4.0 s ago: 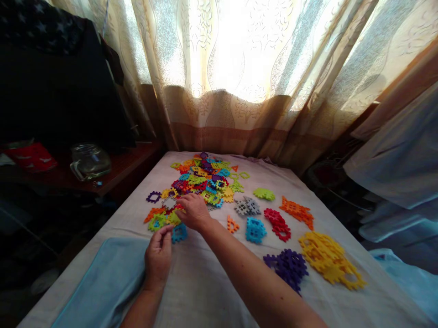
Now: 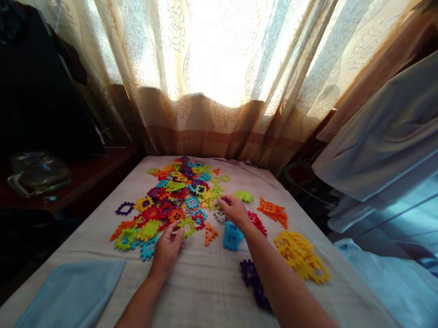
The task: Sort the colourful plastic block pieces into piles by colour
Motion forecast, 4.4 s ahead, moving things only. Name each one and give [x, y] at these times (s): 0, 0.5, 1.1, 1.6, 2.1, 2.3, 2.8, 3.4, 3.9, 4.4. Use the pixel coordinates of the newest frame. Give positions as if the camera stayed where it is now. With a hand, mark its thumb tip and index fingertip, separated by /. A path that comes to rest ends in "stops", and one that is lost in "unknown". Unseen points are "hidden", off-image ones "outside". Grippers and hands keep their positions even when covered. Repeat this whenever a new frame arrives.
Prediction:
lime green square piece: [188, 227] [190, 229] [193, 229] [227, 191] [239, 194] [239, 194] [238, 194] hidden hidden hidden
small lime green piece: [218, 203] [244, 193] hidden hidden hidden hidden hidden hidden hidden hidden
pile of lime green pieces: [244, 196] [244, 196] [244, 196] [244, 196] [244, 196] [244, 196] [243, 194] [246, 184] stops
pile of grey pieces: [220, 214] [220, 214] [220, 214] [220, 214] [220, 214] [220, 214] [220, 214] [220, 214] [225, 209] [227, 202]
right hand: [220, 201]/[218, 202] [251, 191]/[248, 190] [208, 215]/[204, 213] [230, 194]/[229, 190] unknown

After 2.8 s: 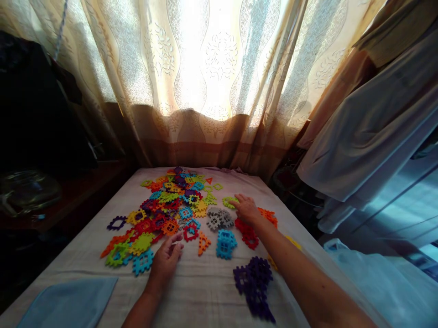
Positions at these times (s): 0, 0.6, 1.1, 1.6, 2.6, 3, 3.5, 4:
lime green block piece: hidden hidden [210, 199] [210, 199] [210, 199] [201, 206] [213, 197] [236, 191]
pile of lime green pieces: [231, 202] [236, 194] [239, 195] stops
pile of grey pieces: [220, 219] [220, 219] [216, 218] [218, 211] [228, 210] stops
right hand: [239, 211]/[229, 203] [238, 199]/[232, 198] [214, 214]/[212, 203] [215, 220]/[213, 206] [214, 206]/[213, 197] [202, 211]/[199, 208] [217, 197]/[214, 196] [242, 191]/[238, 188]

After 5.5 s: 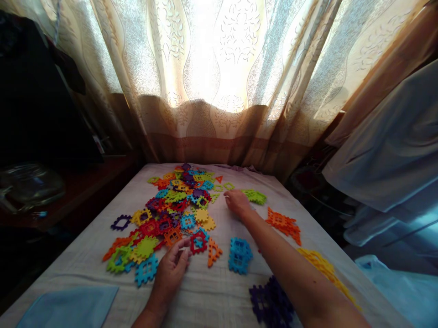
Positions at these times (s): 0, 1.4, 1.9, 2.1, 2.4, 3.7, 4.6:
pile of red pieces: [265, 239] [265, 239] [264, 240] [264, 243] [263, 238] [278, 251] [278, 251]
pile of orange pieces: [284, 224] [284, 224] [284, 224] [284, 224] [284, 224] [279, 221] [293, 226]
left hand: [189, 250]/[189, 241] [188, 248]/[189, 240] [186, 271]/[186, 255] [184, 273]/[185, 258] [184, 273]/[185, 258] stops
right hand: [227, 198]/[224, 197] [265, 207]/[261, 207] [262, 240]/[266, 236] [267, 247]/[272, 244] [258, 243]/[262, 231] [284, 229]/[267, 220] [254, 224]/[250, 214]

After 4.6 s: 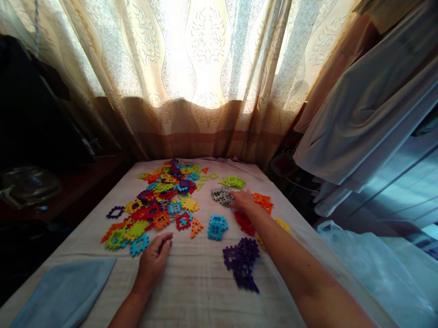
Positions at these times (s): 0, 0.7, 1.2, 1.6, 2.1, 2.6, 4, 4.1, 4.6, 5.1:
pile of orange pieces: [262, 202] [256, 198] [255, 196] [259, 199] stops
pile of yellow pieces: [277, 230] [277, 230] [277, 230] [273, 239] [283, 235] [292, 240] stops
pile of purple pieces: [242, 261] [242, 261] [242, 261] [242, 261] [242, 261] [241, 260] [252, 263] stops
purple block piece: hidden hidden hidden hidden hidden hidden hidden hidden [147, 198] [189, 215]
left hand: [169, 241]/[171, 236] [170, 241]/[171, 235] [170, 241]/[171, 235] [170, 241]/[172, 234] [170, 242]/[172, 235] [203, 268]/[201, 248] [164, 256]/[170, 251] [158, 244]/[165, 239] [166, 208]/[160, 205] [185, 216]/[186, 213]
right hand: [232, 204]/[230, 197] [265, 210]/[258, 208] [266, 205]/[258, 205] [261, 240]/[257, 231] [272, 240]/[267, 234] [252, 242]/[247, 234] [205, 262]/[197, 259] [202, 266]/[194, 263] [211, 274]/[203, 274] [261, 238]/[254, 233]

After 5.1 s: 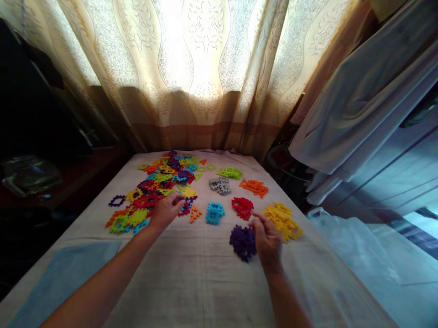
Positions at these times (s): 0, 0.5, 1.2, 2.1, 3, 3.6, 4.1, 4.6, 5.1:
purple block piece: [188, 202] [231, 232] hidden hidden hidden hidden hidden hidden hidden
purple block piece: hidden hidden hidden [156, 203] [243, 229] hidden hidden hidden hidden
purple block piece: hidden hidden hidden hidden hidden hidden [150, 191] [159, 197] [226, 237]
left hand: [184, 203]/[185, 201] [225, 230]/[227, 227] [168, 203]/[171, 198] [154, 209]/[153, 203] [244, 228]/[247, 220] [169, 202]/[171, 202] [153, 196]/[151, 191] [161, 198]/[160, 192] [226, 242]/[229, 232]
right hand: [254, 220]/[248, 216] [281, 201]/[275, 200] [263, 206]/[259, 206] [260, 208]/[257, 209] [263, 206]/[258, 206] stops

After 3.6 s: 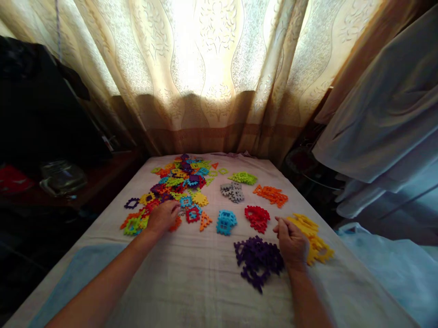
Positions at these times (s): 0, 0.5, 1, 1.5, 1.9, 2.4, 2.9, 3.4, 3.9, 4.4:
purple block piece: hidden [162, 194] [169, 201] [238, 250] hidden hidden hidden hidden hidden hidden
red square frame piece: hidden hidden hidden hidden [159, 227] [159, 228] [159, 229] [212, 243] [253, 217] hidden
left hand: [179, 208]/[181, 207] [165, 200]/[162, 194] [172, 203]/[171, 196] [238, 256]/[241, 244] [222, 253]/[226, 246] [167, 239]/[171, 229] [162, 234]/[164, 229] [205, 236]/[207, 237] [182, 244]/[184, 235] [179, 242]/[183, 235]
right hand: [280, 219]/[275, 219] [281, 219]/[276, 221] [281, 219]/[275, 219] [283, 219]/[276, 217] [280, 221]/[274, 220] [278, 243]/[276, 238] [278, 243]/[273, 238] [217, 239]/[213, 234] [254, 213]/[251, 214] [237, 227]/[233, 224]

